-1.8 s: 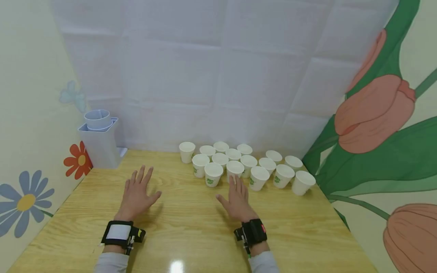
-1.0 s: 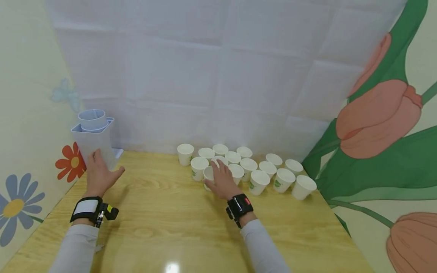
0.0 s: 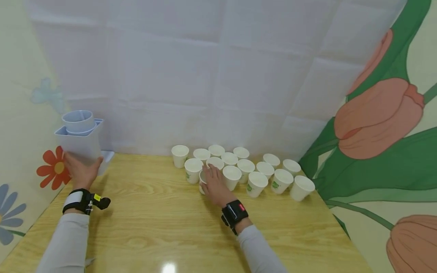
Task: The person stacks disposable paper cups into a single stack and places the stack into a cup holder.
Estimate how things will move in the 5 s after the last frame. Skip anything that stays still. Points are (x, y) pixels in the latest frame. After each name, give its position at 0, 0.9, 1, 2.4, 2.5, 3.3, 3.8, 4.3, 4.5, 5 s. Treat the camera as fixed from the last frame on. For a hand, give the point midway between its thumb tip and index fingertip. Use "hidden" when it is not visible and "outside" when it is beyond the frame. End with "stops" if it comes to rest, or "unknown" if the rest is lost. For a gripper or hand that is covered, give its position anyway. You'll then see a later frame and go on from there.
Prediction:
light blue plastic cup holder: (83, 142) (86, 144) (87, 145) (90, 187) (90, 189) (90, 192) stops
white paper cup with green logo: (204, 181) (204, 192) (204, 193) (159, 212) (160, 212) (160, 212) (164, 211) stops
left hand: (91, 152) (92, 150) (91, 152) (94, 197) (97, 197) (68, 186) (144, 207) (173, 203) (175, 202) (181, 203)
right hand: (211, 175) (209, 184) (208, 185) (158, 206) (159, 207) (158, 206) (173, 182) (186, 168) (191, 164) (194, 165)

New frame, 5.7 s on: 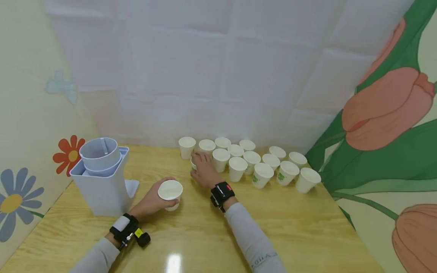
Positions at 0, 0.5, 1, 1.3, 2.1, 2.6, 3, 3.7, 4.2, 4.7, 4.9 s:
white paper cup with green logo: (195, 164) (201, 173) (203, 183) (203, 185) (196, 173) (178, 178) (174, 185) (171, 189) (166, 191) stops
right hand: (200, 162) (205, 169) (208, 177) (207, 178) (203, 162) (188, 167) (182, 174) (176, 182) (170, 182) (168, 184) (167, 184)

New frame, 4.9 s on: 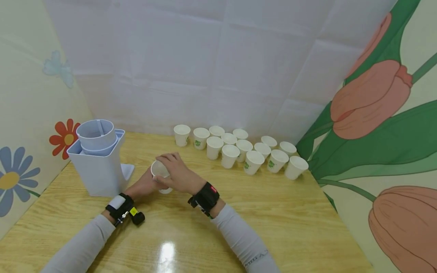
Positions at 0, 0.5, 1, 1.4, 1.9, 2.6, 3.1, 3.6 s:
right hand: (163, 168) (164, 169) (165, 170) (165, 172) (164, 171) (170, 142) (182, 132) (185, 131)

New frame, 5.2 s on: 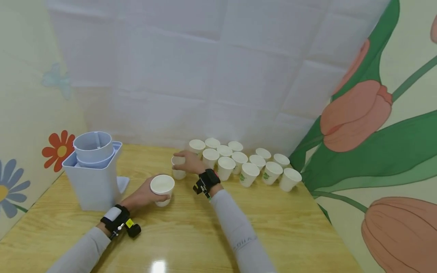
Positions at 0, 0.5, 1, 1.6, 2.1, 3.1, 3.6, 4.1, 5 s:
white paper cup with green logo: (179, 167) (180, 172) (182, 175) (184, 176) (187, 176) (187, 171) (184, 162) (172, 168) (166, 176)
right hand: (182, 160) (183, 165) (185, 167) (187, 169) (191, 168) (193, 158) (194, 151) (187, 155) (172, 168)

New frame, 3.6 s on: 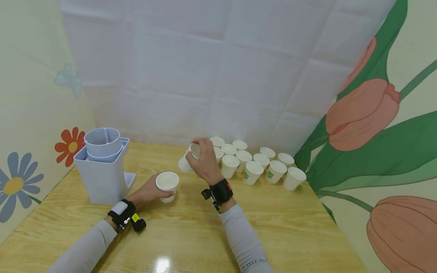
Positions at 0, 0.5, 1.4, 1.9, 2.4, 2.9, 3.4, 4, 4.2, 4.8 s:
white paper cup with green logo: (188, 159) (177, 164) (172, 172) (170, 174) (169, 174) (167, 175) (166, 178) (165, 181) stops
right hand: (198, 148) (191, 152) (177, 164) (173, 170) (171, 171) (168, 172) (167, 174) (166, 179) stops

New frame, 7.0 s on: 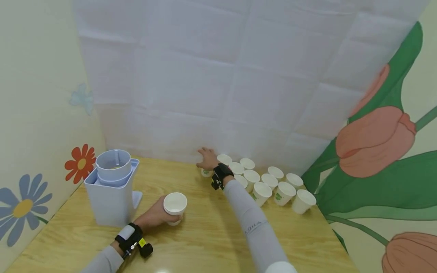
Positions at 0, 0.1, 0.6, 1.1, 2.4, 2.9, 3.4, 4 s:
white paper cup with green logo: (206, 169) (206, 169) (207, 168) (207, 170) (195, 178) (196, 189) (201, 199) (206, 201)
right hand: (206, 157) (207, 158) (210, 161) (212, 164) (199, 176) (198, 185) (202, 192) (207, 187)

